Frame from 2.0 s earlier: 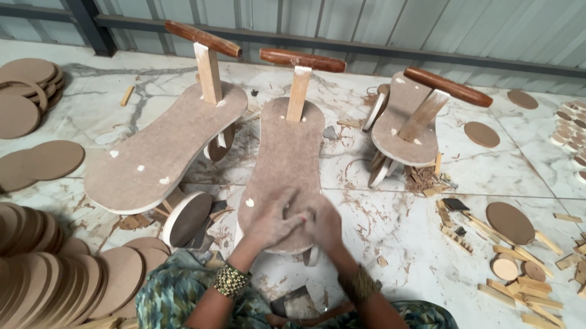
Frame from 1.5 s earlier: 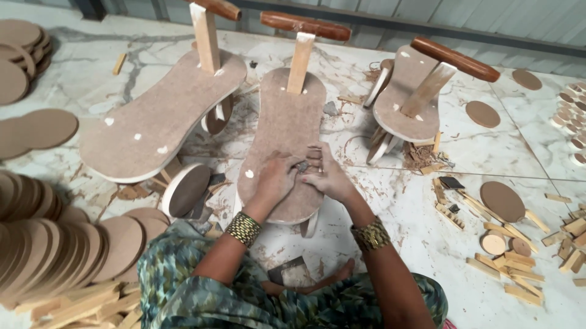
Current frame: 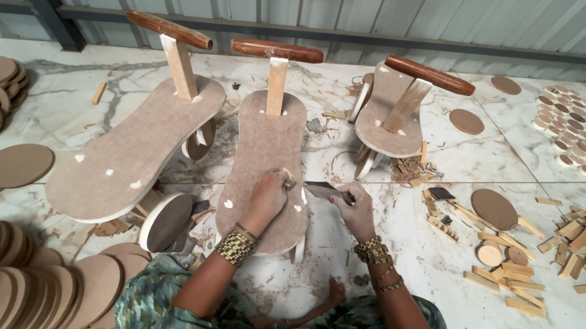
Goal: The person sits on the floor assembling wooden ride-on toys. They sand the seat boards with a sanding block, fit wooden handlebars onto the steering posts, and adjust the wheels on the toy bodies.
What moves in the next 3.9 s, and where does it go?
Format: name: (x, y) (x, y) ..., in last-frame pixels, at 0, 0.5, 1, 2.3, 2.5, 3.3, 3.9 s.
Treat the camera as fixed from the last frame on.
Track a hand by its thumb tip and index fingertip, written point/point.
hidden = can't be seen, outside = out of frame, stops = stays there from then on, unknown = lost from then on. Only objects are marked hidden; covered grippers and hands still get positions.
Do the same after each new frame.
dark sandpaper pad: (322, 188) (322, 210) (284, 182) (290, 171) (291, 240) (271, 185) (277, 146)
crumpled sandpaper wad: (287, 179) (263, 182) (258, 184) (248, 188) (250, 188) (218, 179) (234, 179)
worn grey sandpaper sheet: (320, 195) (310, 234) (310, 284) stops
left hand: (283, 183)/(288, 180) (266, 184)/(269, 175) (263, 182)/(268, 176) (260, 190)/(265, 184) (261, 193)/(266, 187) (231, 183)/(228, 173) (246, 187)/(245, 174)
right hand: (332, 199)/(339, 196) (335, 210)/(336, 205) (298, 193)/(284, 179) (302, 188)/(288, 167) (312, 251)/(287, 235) (289, 204)/(272, 189) (298, 169)/(280, 153)

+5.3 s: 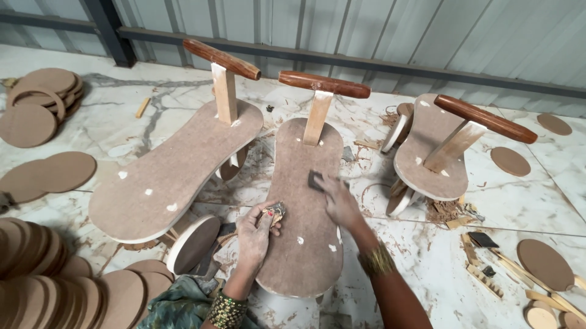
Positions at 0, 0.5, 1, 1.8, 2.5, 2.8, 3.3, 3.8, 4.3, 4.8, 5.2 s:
dark sandpaper pad: (318, 181) (325, 251) (338, 240) (324, 219) (341, 216) (338, 226) (332, 225) (346, 217) (340, 220) (344, 230) (343, 239)
crumpled sandpaper wad: (275, 213) (312, 289) (313, 296) stops
left hand: (271, 213)/(277, 202) (304, 291)/(313, 287) (280, 220)/(253, 200) (282, 229)/(256, 205) (277, 232)/(258, 204) (276, 227)/(256, 204) (326, 207)/(333, 206) (333, 227)/(328, 209) (282, 217)/(260, 212) (279, 222)/(258, 213) (279, 221)/(257, 212)
right hand: (326, 194)/(315, 177) (338, 274)/(321, 251) (346, 268)/(341, 244) (334, 230)/(326, 218) (344, 223)/(346, 208) (341, 229)/(340, 216) (346, 218)/(346, 211) (351, 214)/(358, 197) (345, 222)/(343, 219) (341, 232)/(341, 223) (342, 233)/(340, 227)

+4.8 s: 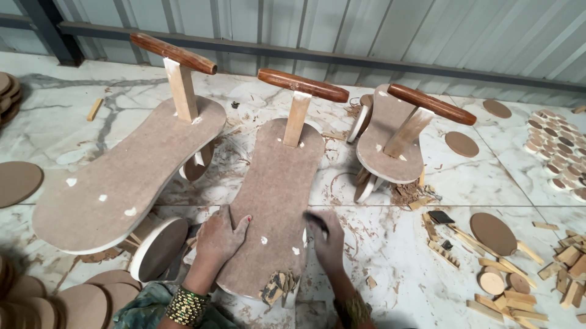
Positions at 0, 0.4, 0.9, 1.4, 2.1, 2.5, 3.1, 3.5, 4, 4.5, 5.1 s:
wooden ride-on toy: (276, 199) (276, 198) (279, 196) (281, 195) (281, 195) (282, 195) (282, 195) (280, 197) (278, 196) (283, 211) (277, 214)
dark sandpaper pad: (314, 220) (313, 229) (310, 219) (310, 242) (308, 243) (284, 249) (296, 219) (306, 244) (328, 176) (338, 205) (331, 232)
left hand: (249, 217)/(227, 211) (248, 217)/(226, 210) (252, 214)/(231, 210) (254, 212)/(231, 204) (254, 212)/(231, 205) (253, 210)/(232, 207) (253, 211)/(234, 208) (251, 212)/(230, 206) (249, 212)/(229, 206) (252, 210)/(237, 206) (240, 202)/(222, 169)
right hand: (311, 222)/(310, 214) (312, 223)/(310, 217) (310, 226)/(313, 226) (314, 245)/(307, 249) (305, 248)/(303, 247) (287, 239)/(286, 233) (294, 225)/(291, 217) (319, 249)/(306, 238) (322, 169)/(322, 162) (334, 200)/(334, 195) (328, 230)/(327, 225)

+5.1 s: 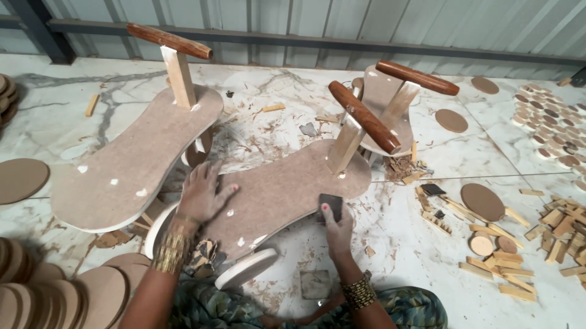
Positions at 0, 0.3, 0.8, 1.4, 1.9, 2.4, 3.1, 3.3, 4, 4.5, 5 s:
dark sandpaper pad: (330, 207) (358, 203) (278, 235) (298, 226) (298, 227) (280, 230) (353, 201) (299, 227) (303, 224) (373, 179) (376, 210)
left hand: (241, 183)/(222, 153) (274, 277)/(263, 230) (258, 234)/(257, 205) (256, 235)/(255, 208) (256, 235)/(255, 208) (257, 234)/(255, 209) (258, 232)/(257, 207) (259, 233)/(257, 208) (257, 234)/(256, 209) (261, 232)/(261, 211) (242, 212)/(256, 194)
right hand: (327, 206)/(325, 202) (351, 202)/(354, 202) (282, 231)/(285, 220) (292, 228)/(291, 210) (297, 222)/(296, 212) (275, 238)/(280, 219) (346, 201)/(353, 195) (301, 219)/(303, 210) (298, 222)/(293, 212) (367, 182)/(369, 172) (366, 211)/(366, 207)

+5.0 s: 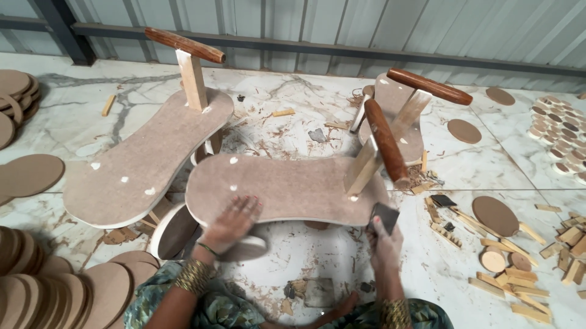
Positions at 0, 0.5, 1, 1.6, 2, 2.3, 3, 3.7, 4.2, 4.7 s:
wooden ride-on toy: (287, 188) (268, 189) (267, 188) (267, 185) (268, 185) (267, 186) (264, 186) (277, 200) (297, 185) (291, 185)
dark sandpaper pad: (384, 218) (344, 253) (359, 232) (324, 222) (333, 231) (335, 233) (373, 209) (385, 233) (322, 270) (328, 209)
left hand: (249, 214)/(263, 198) (216, 201)/(225, 175) (324, 199)/(315, 177) (305, 187)/(312, 176) (305, 185)/(311, 176) (303, 186)/(311, 178) (355, 207)/(326, 183) (335, 248)/(329, 226) (290, 231)/(281, 203) (280, 221)/(266, 201)
right hand: (374, 219)/(374, 215) (338, 250)/(339, 244) (361, 234)/(360, 216) (333, 230)/(327, 215) (344, 236)/(335, 220) (342, 239)/(331, 224) (373, 219)/(374, 206) (381, 232)/(384, 227) (321, 270)/(324, 259) (320, 211)/(322, 201)

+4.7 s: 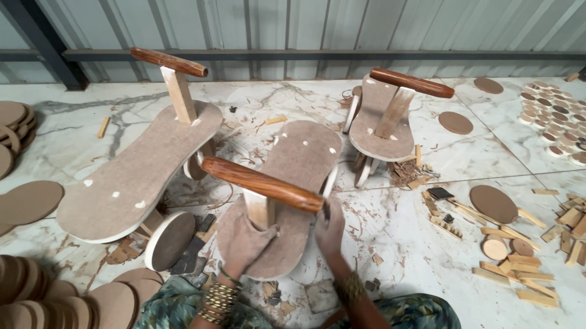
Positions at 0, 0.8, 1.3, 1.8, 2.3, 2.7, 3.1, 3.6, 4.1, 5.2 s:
wooden ride-on toy: (287, 190) (286, 209) (283, 207) (283, 205) (284, 203) (284, 201) (282, 200) (284, 190) stops
dark sandpaper pad: (326, 211) (289, 255) (269, 273) (310, 238) (351, 206) (328, 210) (370, 202) (357, 195) (352, 192) (333, 210)
left hand: (279, 227)/(263, 208) (252, 236)/(233, 212) (249, 233)/(232, 208) (250, 229)/(229, 207) (250, 227)/(227, 201) (251, 226)/(230, 198) (245, 221)/(227, 198) (245, 197)/(235, 188) (243, 201)/(222, 181) (244, 206)/(229, 192)
right hand: (319, 213)/(319, 203) (298, 243)/(295, 244) (274, 262)/(272, 255) (327, 235)/(315, 232) (343, 212)/(349, 200) (333, 215)/(331, 204) (363, 197)/(378, 191) (349, 202)/(353, 197) (350, 199)/(350, 193) (325, 216)/(322, 201)

